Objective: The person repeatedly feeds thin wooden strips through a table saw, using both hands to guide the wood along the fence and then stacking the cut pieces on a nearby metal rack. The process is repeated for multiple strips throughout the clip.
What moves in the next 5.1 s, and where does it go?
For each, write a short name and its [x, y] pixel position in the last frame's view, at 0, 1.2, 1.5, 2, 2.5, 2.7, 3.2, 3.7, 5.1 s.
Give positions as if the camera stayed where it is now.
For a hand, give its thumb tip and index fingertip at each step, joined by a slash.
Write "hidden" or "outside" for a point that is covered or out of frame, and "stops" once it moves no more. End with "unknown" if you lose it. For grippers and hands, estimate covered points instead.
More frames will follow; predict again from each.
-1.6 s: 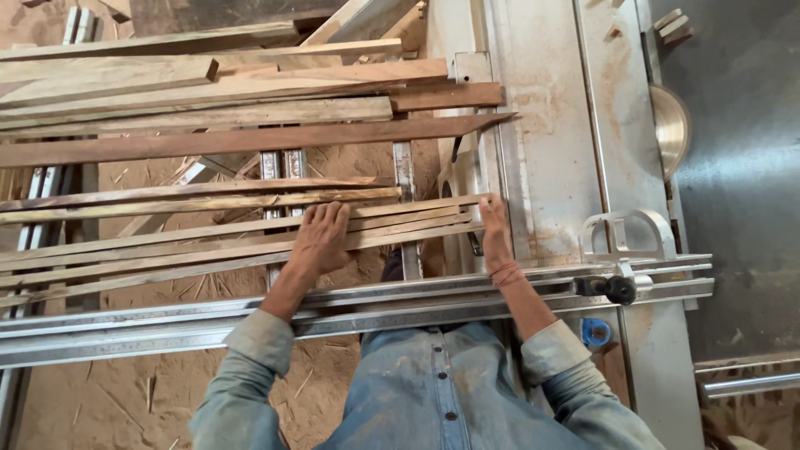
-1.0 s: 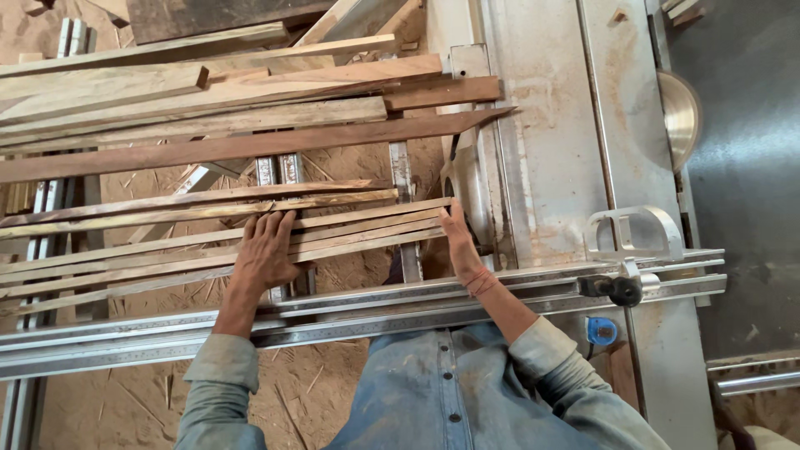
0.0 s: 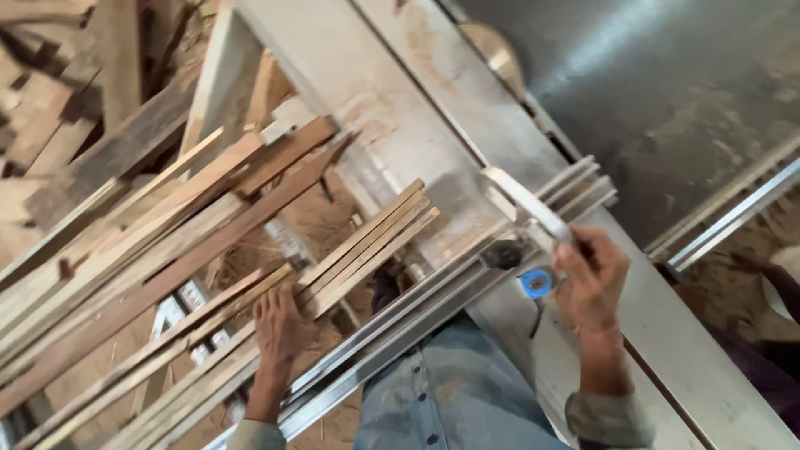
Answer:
bundle of long thin wooden strips: [269, 328] [418, 257] [423, 260] [426, 257] [435, 259] [437, 257] [438, 249] [425, 228] [399, 262]
curved aluminium flip stop: [528, 206] [522, 245] [521, 246] [521, 245] [517, 234] [507, 219] [539, 216] stops
sliding saw table with aluminium fence: [500, 256] [500, 256] [500, 256] [500, 256] [500, 256] [500, 256] [503, 250] [482, 229] [519, 230]
left hand: [334, 313]/[292, 284] [395, 259]/[395, 247] [390, 274]/[388, 249] [384, 310]/[390, 253] [393, 307]/[397, 250] [400, 306]/[399, 246] [401, 299]/[398, 246] [382, 276]/[379, 233] [379, 245]/[394, 263]
right hand: [563, 243]/[562, 230] [552, 287]/[554, 271] [549, 288]/[551, 274] [549, 286]/[553, 271] [536, 275]/[537, 252] [537, 244]/[515, 226] [493, 213]/[493, 186] [475, 198]/[475, 172] [541, 140]/[550, 122]

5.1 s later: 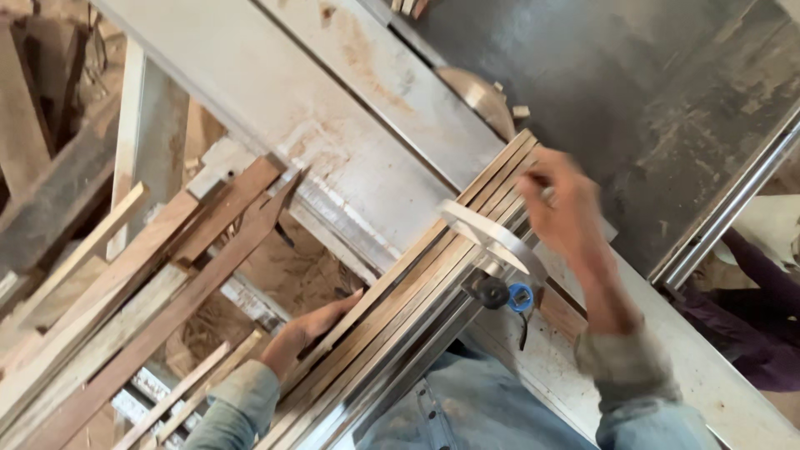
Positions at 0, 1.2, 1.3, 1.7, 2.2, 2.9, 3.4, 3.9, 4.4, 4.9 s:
bundle of long thin wooden strips: [381, 306] [368, 366] [346, 376] outside [668, 275] [695, 125] [645, 89] [625, 105] [603, 127] [597, 134]
sliding saw table with aluminium fence: [500, 265] [523, 283] stops
left hand: [358, 295]/[375, 306] [337, 413]/[341, 404] [355, 428]/[358, 420] [334, 431]/[303, 406] outside/[388, 370] [624, 275]/[576, 233] [549, 211]/[525, 175] [517, 227]/[498, 207] [511, 233]/[494, 213] [511, 235]/[495, 214]
right hand: [521, 197]/[527, 175] [372, 349]/[354, 339] [347, 350]/[332, 346] outside outside outside/[753, 35] [656, 31]/[723, 25] [634, 59]/[689, 36] [632, 63]/[685, 41] [632, 66]/[687, 38]

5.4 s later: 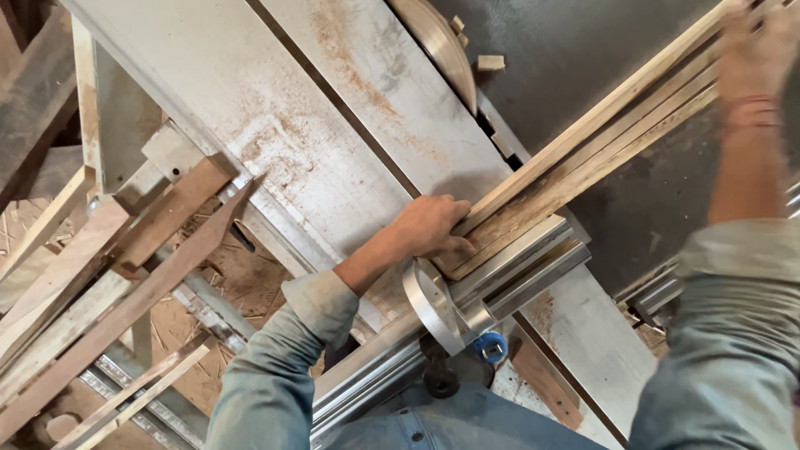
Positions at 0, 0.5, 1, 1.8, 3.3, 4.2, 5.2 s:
bundle of long thin wooden strips: [619, 125] [660, 109] [668, 111] outside [725, 76] [725, 76] [652, 104]
bunch of short wooden pieces: hidden hidden hidden [494, 214] [553, 245] [759, 278] hidden
left hand: [473, 252]/[457, 220] [473, 252]/[455, 219] [473, 250]/[455, 220] [470, 249]/[453, 222] [481, 285]/[503, 233] [468, 278]/[486, 269] [408, 245]/[447, 230]
right hand: [718, 34]/[765, 8] [721, 77]/[698, 7] [716, 61]/[701, 35] [755, 97]/[740, 70] [597, 239]/[636, 215] outside [688, 21]/outside

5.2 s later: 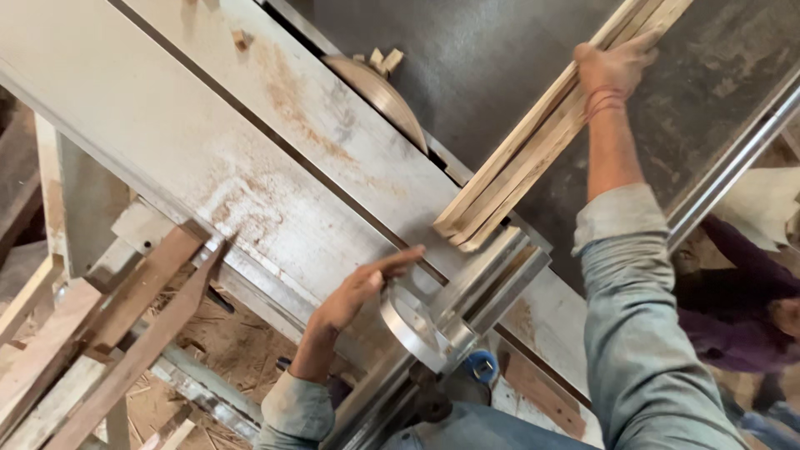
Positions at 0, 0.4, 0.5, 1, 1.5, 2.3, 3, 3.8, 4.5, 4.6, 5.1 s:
bundle of long thin wooden strips: [562, 115] [538, 162] [543, 160] [533, 161] [548, 154] [573, 131] [624, 100] [674, 116] [654, 107] stops
bunch of short wooden pieces: hidden hidden hidden hidden hidden hidden [462, 241] [462, 241] [458, 265] [456, 263] [769, 278]
left hand: [379, 272]/[414, 253] [438, 262]/[420, 248] [448, 270]/[425, 246] [450, 277]/[430, 243] [451, 279]/[431, 244] [451, 276]/[430, 241] [448, 278]/[430, 242] [449, 276]/[426, 243] [431, 273]/[430, 247] [429, 267]/[430, 245] [427, 264]/[450, 273]
right hand: [584, 49]/[673, 24] [544, 104]/[624, 84] [543, 108]/[622, 90] [565, 108]/[614, 93] [608, 117]/[582, 61] [600, 93]/[579, 74] [607, 92]/[589, 69] [637, 149]/[637, 120] [469, 234]/[507, 201] [462, 238]/[480, 205] outside

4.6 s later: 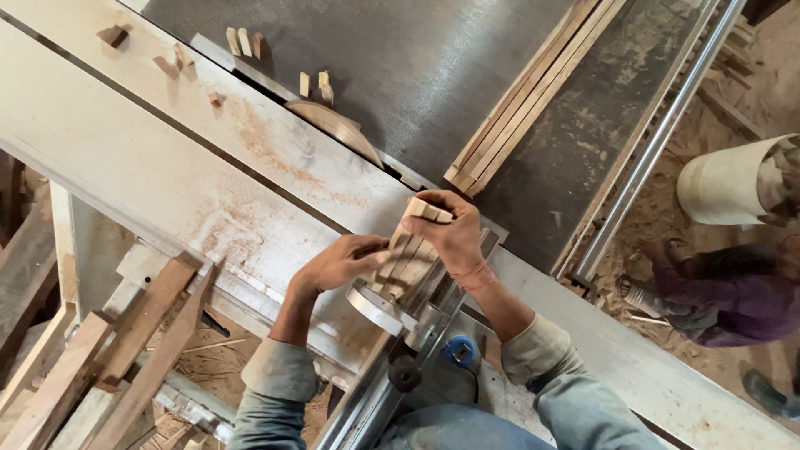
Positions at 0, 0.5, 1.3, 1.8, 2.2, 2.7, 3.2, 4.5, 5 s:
bundle of long thin wooden strips: [535, 94] [535, 94] [517, 87] [480, 128] [470, 151] [469, 151] [467, 135] [538, 91] [581, 93]
bunch of short wooden pieces: [410, 250] [686, 223] hidden hidden hidden hidden hidden hidden hidden
left hand: [387, 257]/[392, 244] [380, 250]/[408, 260] [376, 264]/[379, 293] [374, 256]/[388, 250] [415, 274]/[393, 254] stops
right hand: [406, 224]/[418, 196] [712, 199]/[738, 194] [540, 38]/[605, 4] [483, 95]/[548, 69] [468, 131]/[531, 105] [515, 118]/[535, 91] [514, 111]/[486, 88] [531, 112]/[508, 93] [582, 115]/[558, 93]

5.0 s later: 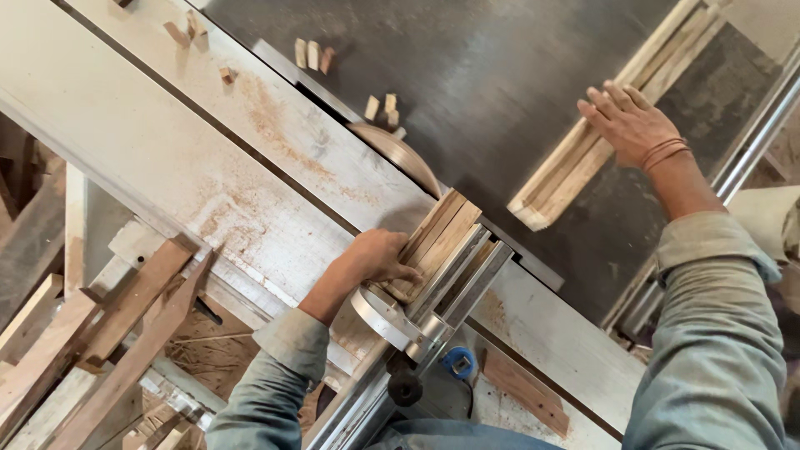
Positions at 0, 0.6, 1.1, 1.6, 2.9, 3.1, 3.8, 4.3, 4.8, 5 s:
bundle of long thin wooden strips: [619, 110] [562, 91] [562, 91] [562, 91] [484, 173] [489, 168] [490, 163] [489, 169] [488, 174] [516, 136]
bunch of short wooden pieces: [431, 243] [429, 246] [543, 233] hidden hidden hidden hidden hidden hidden hidden
left hand: [419, 283]/[397, 256] [409, 263]/[396, 258] [379, 255]/[404, 257] [384, 258]/[405, 275] [416, 258]/[404, 245] [427, 274]/[405, 246] stops
right hand: [611, 131]/[588, 105] [459, 218]/[470, 210] [580, 208]/[583, 206] [648, 155]/[709, 139] [472, 150]/[543, 138] [471, 152]/[541, 140] [539, 132]/[512, 94] [535, 127]/[513, 108] stops

